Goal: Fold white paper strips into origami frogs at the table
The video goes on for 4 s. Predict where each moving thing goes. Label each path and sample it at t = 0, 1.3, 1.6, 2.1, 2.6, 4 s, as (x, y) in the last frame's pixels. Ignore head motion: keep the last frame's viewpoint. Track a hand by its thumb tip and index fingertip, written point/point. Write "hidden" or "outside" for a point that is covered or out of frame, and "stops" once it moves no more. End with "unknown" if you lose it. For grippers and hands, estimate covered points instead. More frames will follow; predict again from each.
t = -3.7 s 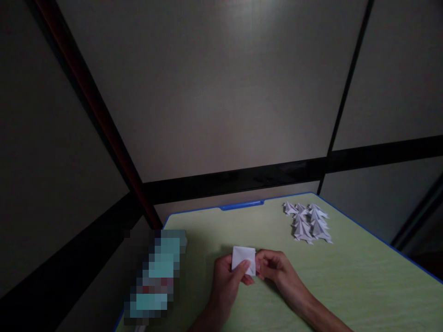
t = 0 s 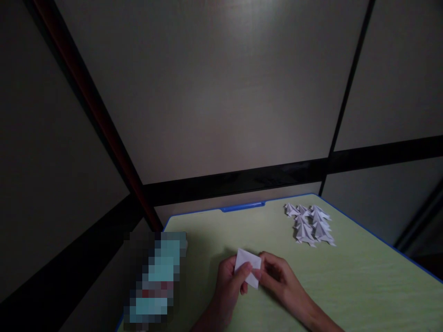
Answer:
folded white paper: (248, 267) (253, 275) (258, 276) (258, 278) (260, 282) (256, 282)
left hand: (252, 262)/(253, 273) (256, 267)/(253, 280) (261, 275)/(259, 282) (260, 274)/(260, 283) (263, 277)/(261, 286) (262, 271)/(261, 284)
right hand: (255, 270)/(257, 274) (263, 274)/(257, 275) (261, 265)/(263, 272) (261, 265)/(265, 274) (260, 265)/(265, 272) (256, 262)/(261, 272)

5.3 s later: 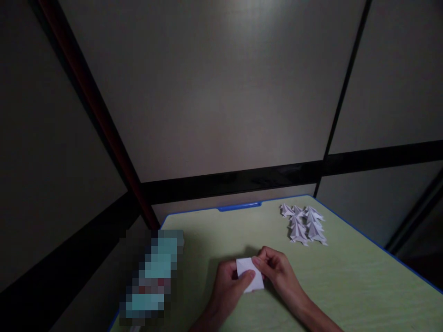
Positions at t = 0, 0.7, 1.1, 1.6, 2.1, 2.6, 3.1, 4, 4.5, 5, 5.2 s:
folded white paper: (250, 274) (246, 265) (247, 267) (248, 268) (249, 267) (245, 265) (245, 269) (240, 262) (239, 263) (241, 266) (242, 266)
left hand: (257, 271)/(256, 278) (250, 265)/(252, 267) (252, 266)/(253, 267) (253, 266)/(254, 268) (256, 268)/(256, 267) (251, 265)/(253, 265) (252, 264)/(253, 269) (250, 261)/(250, 268) (248, 261)/(248, 269) (251, 265)/(251, 273) (252, 266)/(251, 275)
right hand: (252, 259)/(261, 270) (251, 266)/(254, 256) (251, 267)/(254, 253) (253, 264)/(259, 259) (252, 266)/(253, 266) (254, 270)/(252, 271) (252, 274)/(252, 273) (255, 270)/(255, 273) (253, 268)/(255, 265) (252, 272)/(260, 264) (252, 268)/(261, 263)

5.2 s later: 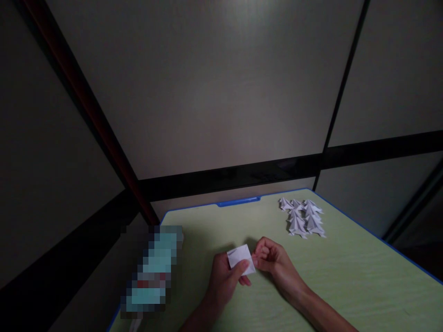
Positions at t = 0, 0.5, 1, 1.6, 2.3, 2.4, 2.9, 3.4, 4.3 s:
left hand: (251, 260)/(250, 269) (248, 255)/(249, 266) (251, 259)/(251, 268) (252, 260)/(255, 269) (247, 254)/(249, 262) (245, 252)/(248, 262) (248, 258)/(248, 266) (246, 256)/(247, 265) (244, 253)/(249, 261)
right hand: (251, 262)/(259, 256) (246, 263)/(254, 273) (248, 262)/(258, 278) (252, 257)/(249, 279) (244, 265)/(250, 272) (244, 263)/(251, 271) (246, 263)/(255, 275) (249, 261)/(257, 274) (249, 261)/(248, 256)

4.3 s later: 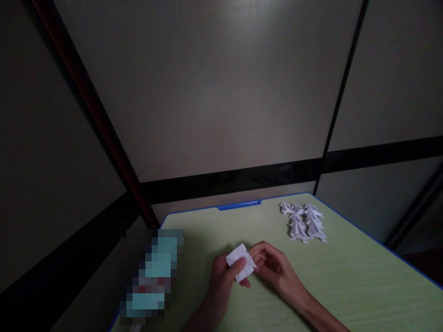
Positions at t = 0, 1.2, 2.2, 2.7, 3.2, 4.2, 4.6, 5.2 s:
folded white paper: (241, 263) (254, 278) (249, 275) (250, 271) (250, 270) (249, 273) stops
left hand: (246, 257)/(250, 266) (253, 273)/(254, 281) (252, 267)/(255, 274) (251, 265)/(255, 273) (252, 264)/(257, 273) (255, 268)/(255, 276) (254, 267)/(254, 275) (254, 270)/(256, 273)
right hand: (251, 265)/(250, 261) (257, 267)/(258, 269) (257, 266)/(256, 268) (252, 259)/(252, 262) (253, 255)/(251, 261) (253, 256)/(257, 265) (250, 268)/(260, 270) (253, 256)/(260, 270)

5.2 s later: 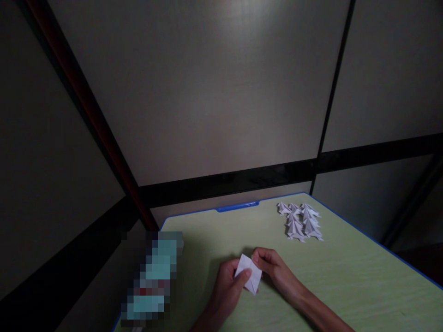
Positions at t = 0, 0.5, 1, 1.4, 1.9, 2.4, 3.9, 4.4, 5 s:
folded white paper: (248, 274) (249, 266) (249, 269) (249, 268) (247, 272) (242, 262) (243, 263) (243, 269) (241, 262)
left hand: (252, 269)/(255, 272) (252, 266)/(255, 267) (252, 266)/(258, 273) (250, 264)/(256, 269) (255, 267)/(257, 275) (246, 258)/(249, 261) (246, 263)/(252, 263) (250, 263)/(254, 273) (247, 258)/(250, 264)
right hand: (251, 256)/(258, 269) (253, 252)/(258, 265) (252, 251)/(256, 265) (252, 252)/(256, 264) (249, 258)/(257, 274) (248, 264)/(252, 259) (252, 267)/(251, 270) (252, 270)/(251, 274) (250, 261)/(255, 267)

